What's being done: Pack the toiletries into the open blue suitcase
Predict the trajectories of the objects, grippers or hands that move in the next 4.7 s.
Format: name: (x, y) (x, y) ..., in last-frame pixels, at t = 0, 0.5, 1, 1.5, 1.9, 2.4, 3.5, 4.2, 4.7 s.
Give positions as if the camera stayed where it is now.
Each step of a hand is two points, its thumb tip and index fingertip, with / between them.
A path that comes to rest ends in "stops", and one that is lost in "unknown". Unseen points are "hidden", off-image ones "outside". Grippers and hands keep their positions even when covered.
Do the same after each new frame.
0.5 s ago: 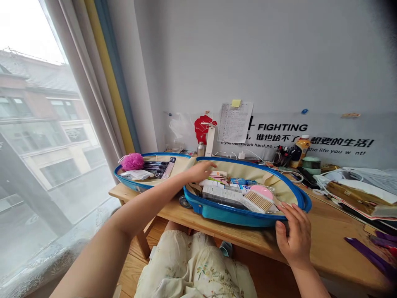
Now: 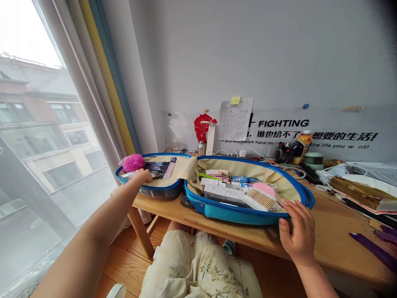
magenta bath pouf: (133, 163) (133, 163) (133, 163) (133, 163) (128, 167) (148, 153) (242, 173) stops
toothbrush multipack: (159, 169) (159, 169) (159, 169) (159, 169) (159, 169) (159, 169) (159, 169) (157, 167) (179, 152)
soft white packet: (130, 175) (148, 165) (226, 187) (217, 189) stops
left hand: (158, 175)/(153, 170) (156, 159)/(153, 159) (216, 176)/(226, 178) (195, 181)/(199, 185) (153, 163)/(147, 154) (143, 153)/(144, 151) (181, 165)/(173, 155) (158, 177)/(163, 166) (169, 159)/(178, 152)

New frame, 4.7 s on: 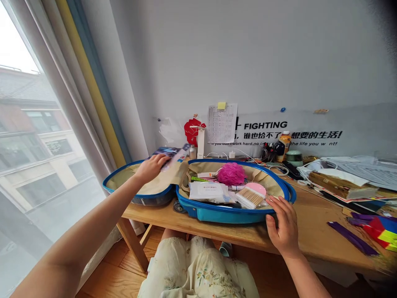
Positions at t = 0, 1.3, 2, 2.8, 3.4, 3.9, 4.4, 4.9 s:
open blue suitcase: (180, 185) (180, 186) (206, 189) (224, 189) (222, 186) stops
toothbrush multipack: (169, 157) (209, 181) (209, 181) (256, 181) (261, 179) (204, 166) (176, 177) (176, 177)
left hand: (160, 165)/(169, 157) (150, 198)/(154, 197) (188, 204)/(191, 205) (181, 207)/(188, 199) (161, 197)/(165, 191) stops
right hand: (268, 214)/(265, 199) (266, 214)/(264, 201) (259, 185)/(255, 180) (261, 182)/(269, 183) (271, 178)/(273, 178) (214, 162)/(210, 155) (182, 175)/(178, 169) (183, 165)/(181, 162)

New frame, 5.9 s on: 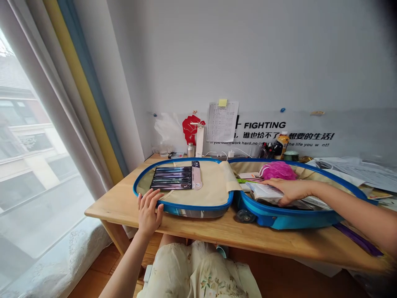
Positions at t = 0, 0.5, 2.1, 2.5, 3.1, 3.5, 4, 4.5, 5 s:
soft white packet: (265, 191) (210, 173) (162, 191) stops
cotton swab box: (316, 201) hidden (308, 192) (302, 185) (187, 194) stops
round pink puff: (310, 188) (310, 188) (310, 188) (310, 188) (310, 188) (310, 188) (310, 194) (308, 171) (183, 170)
left hand: (161, 203)/(163, 195) (161, 203)/(158, 187) (160, 203)/(158, 187) stops
right hand: (281, 204)/(259, 184) (208, 177)/(203, 170) (304, 188)/(304, 184) (297, 188)/(293, 179) (190, 201)/(186, 190) (200, 186)/(198, 184) (289, 163)/(295, 161) (293, 166)/(305, 161) (184, 181)/(185, 167)

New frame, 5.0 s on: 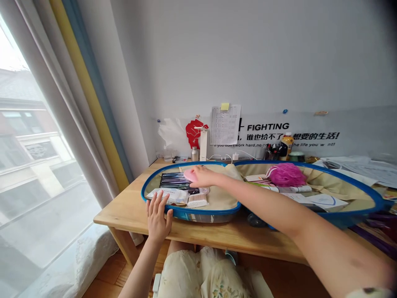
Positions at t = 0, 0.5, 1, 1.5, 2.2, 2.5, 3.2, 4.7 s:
magenta bath pouf: (287, 175) (287, 175) (287, 175) (260, 154) (159, 180) stops
long white box: (296, 199) (296, 199) (296, 199) (296, 199) (296, 199) (296, 199) (287, 200) (243, 159)
right hand: (191, 185)/(191, 172) (180, 175)/(188, 171) unknown

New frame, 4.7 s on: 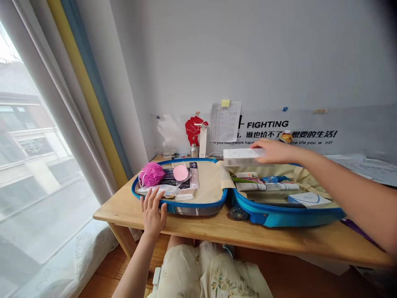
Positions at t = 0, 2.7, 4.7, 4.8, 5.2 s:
long white box: (244, 156) (174, 164) stops
white and blue box: (310, 199) hidden (202, 188) stops
black cylindrical case: (279, 205) (279, 205) (272, 177) (248, 169) (181, 192)
left hand: (164, 202)/(164, 192) (164, 203)/(164, 192) (163, 202)/(161, 189) (164, 203)/(158, 188) (163, 202)/(153, 187)

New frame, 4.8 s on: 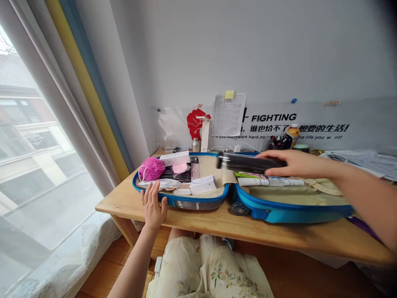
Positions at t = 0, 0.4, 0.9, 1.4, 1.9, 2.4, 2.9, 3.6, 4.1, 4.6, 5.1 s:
black cylindrical case: (251, 164) (181, 186) (178, 192) (182, 191) stops
white toothpaste tube: (254, 181) (254, 181) (254, 181) (254, 181) (251, 182) (251, 183) (208, 162) (170, 182) stops
small white tube: (293, 181) (293, 181) (293, 181) (293, 181) (293, 181) (293, 181) (293, 181) (293, 181) (293, 181) (282, 181) (212, 156)
right hand: (263, 172)/(256, 163) (193, 193)/(188, 179) (181, 192)/(178, 188) (240, 167)/(239, 166) (263, 188)/(255, 179) (260, 185)/(256, 181) (215, 170)/(217, 166) (193, 165)/(196, 167) (253, 175)/(254, 174) (269, 183)/(272, 182) (214, 165)/(214, 163)

